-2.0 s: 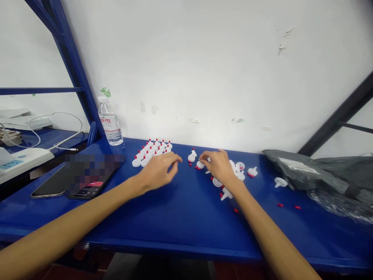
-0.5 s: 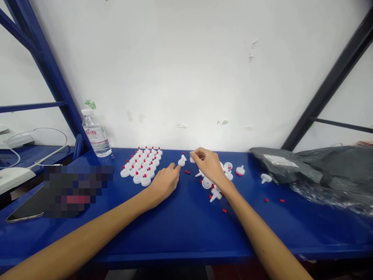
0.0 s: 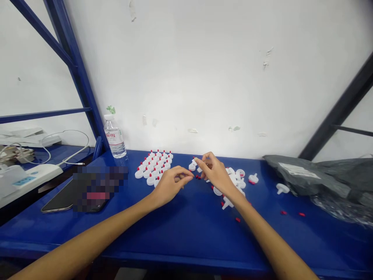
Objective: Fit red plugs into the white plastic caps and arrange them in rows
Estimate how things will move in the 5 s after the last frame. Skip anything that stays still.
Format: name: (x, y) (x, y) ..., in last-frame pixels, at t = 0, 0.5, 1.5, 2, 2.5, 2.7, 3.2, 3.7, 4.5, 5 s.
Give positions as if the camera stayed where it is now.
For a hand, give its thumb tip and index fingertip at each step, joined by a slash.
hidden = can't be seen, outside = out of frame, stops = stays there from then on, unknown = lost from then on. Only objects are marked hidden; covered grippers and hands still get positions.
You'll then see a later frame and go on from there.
white plastic spout cap: (199, 169) (191, 177) (193, 176) (192, 177) (194, 172) (192, 174) (190, 173) (191, 175) (190, 176) (185, 177)
small red plug: (193, 177) (186, 169) (188, 170) (189, 170) (189, 166) (188, 167) (190, 166) (191, 168) (191, 168) (187, 170)
left hand: (192, 177)/(194, 178) (185, 168)/(185, 167) (190, 171)/(187, 169) (189, 170)/(188, 171) (197, 186)/(192, 164) (195, 184)/(191, 166) (191, 178)/(191, 164) (190, 179)/(193, 166) (188, 179)/(193, 166) (187, 171)/(189, 168)
right hand: (197, 159)/(202, 163) (189, 170)/(197, 173) (190, 167)/(198, 172) (189, 167)/(197, 172) (193, 163)/(200, 170) (190, 166)/(199, 170) (195, 177)/(192, 165) (193, 180)/(194, 169) (193, 180)/(200, 167) (187, 181)/(198, 171)

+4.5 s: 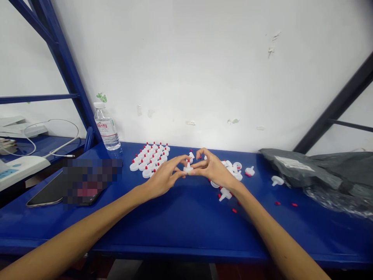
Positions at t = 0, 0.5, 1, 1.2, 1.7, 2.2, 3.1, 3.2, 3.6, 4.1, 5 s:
white plastic spout cap: (188, 169) (182, 170) (134, 166) (130, 171) (136, 173) stops
white plastic spout cap: hidden hidden hidden hidden hidden hidden (212, 146) (215, 145) (214, 147) (206, 150) (187, 167)
small red plug: (188, 161) (185, 163) (146, 164) (132, 165) (136, 167) stops
small red plug: hidden hidden hidden hidden hidden hidden hidden hidden hidden (190, 144) (183, 159)
left hand: (185, 172)/(191, 159) (184, 164)/(187, 161) (146, 161)/(144, 163) (134, 168)/(134, 168) (131, 172)/(137, 169) (151, 156)/(146, 157) (192, 142)/(194, 140) (194, 141)/(196, 140) (196, 151)/(194, 149) (193, 144)/(191, 148) (187, 158)/(185, 161)
right hand: (191, 173)/(198, 160) (184, 175)/(196, 164) (196, 153)/(197, 157) (195, 155)/(195, 159) (193, 158)/(193, 162) (198, 160)/(194, 155) (214, 142)/(215, 144) (216, 142)/(217, 144) (216, 145)/(217, 146) (205, 146)/(204, 147) (183, 159)/(188, 163)

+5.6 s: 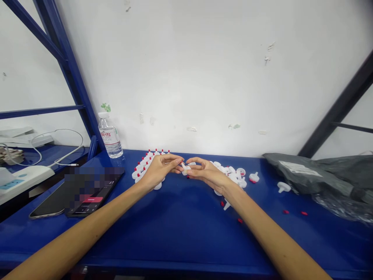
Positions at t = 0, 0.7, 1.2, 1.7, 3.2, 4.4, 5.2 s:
white plastic spout cap: (186, 169) (186, 167) (184, 169) (185, 171) (125, 175) (132, 182) (132, 182)
small red plug: (182, 163) (181, 163) (180, 165) hidden hidden (131, 176) (131, 176)
left hand: (185, 161)/(184, 162) (182, 160)/(184, 158) (182, 161)/(187, 167) (183, 166)/(188, 172) (124, 172)/(128, 171) (162, 157)/(159, 162) (187, 181)/(188, 183)
right hand: (187, 172)/(187, 163) (186, 173)/(188, 161) (184, 177)/(185, 161) (185, 179)/(184, 160) (198, 150)/(192, 154) (192, 169)/(190, 163) (196, 163)/(194, 160)

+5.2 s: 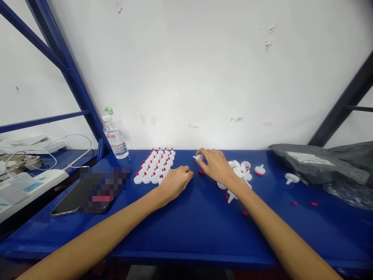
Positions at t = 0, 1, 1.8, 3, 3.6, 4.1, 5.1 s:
white plastic spout cap: (198, 158) (187, 163) (188, 161) (187, 163) (169, 183) (157, 190) (160, 187)
small red plug: hidden (183, 158) (181, 158) (183, 159) (170, 173) (157, 183) (159, 181)
left hand: (191, 177)/(192, 178) (184, 156)/(185, 155) (181, 155)/(189, 161) (184, 157)/(188, 165) (173, 178)/(170, 180) (154, 189)/(159, 188) (180, 164)/(178, 170)
right hand: (198, 159)/(197, 156) (187, 168)/(189, 162) (189, 165)/(189, 154) (187, 168)/(187, 159) (193, 155)/(190, 158) (199, 156)/(197, 160) (210, 165)/(211, 166)

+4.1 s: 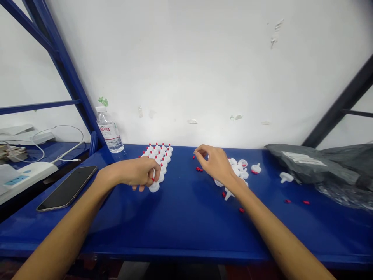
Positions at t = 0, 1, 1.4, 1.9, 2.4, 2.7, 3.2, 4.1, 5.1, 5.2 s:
white plastic spout cap: hidden (212, 170) (211, 167) (209, 161) (206, 162) (205, 161) (205, 162) (204, 163) (203, 160) (202, 158)
left hand: (150, 185)/(156, 184) (179, 161)/(176, 167) (197, 178)/(201, 172) (197, 174)/(197, 171) (196, 177)/(195, 176) (191, 179)/(189, 178) (183, 175)/(182, 173) (179, 178)/(182, 175) (189, 175)/(189, 177) (190, 173)/(193, 174)
right hand: (198, 153)/(196, 156) (208, 163)/(209, 163) (211, 171)/(209, 167) (210, 164)/(207, 161) (206, 161)/(204, 159) (205, 161)/(203, 158) (205, 162)/(202, 160) (204, 163)/(202, 161) (203, 160)/(199, 154) (201, 159)/(198, 152)

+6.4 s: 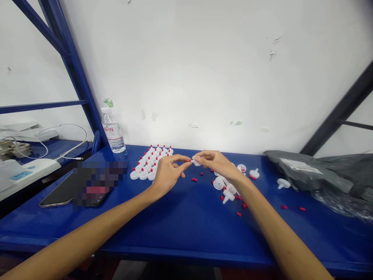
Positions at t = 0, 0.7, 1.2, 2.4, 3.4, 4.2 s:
white plastic spout cap: (196, 161) (194, 162) (194, 162) (144, 183) (148, 183) (148, 183)
small red plug: (191, 160) (190, 160) (190, 159) (148, 173) (147, 176) (147, 177)
left hand: (192, 162)/(191, 162) (190, 158)/(197, 160) (191, 156)/(197, 160) (148, 181)/(149, 183) (147, 182)/(148, 180) (193, 181)/(197, 175)
right hand: (194, 158)/(192, 160) (193, 164)/(189, 158) (192, 164)/(190, 158) (200, 146)/(192, 156) (201, 152)/(197, 159) (213, 159)/(216, 157)

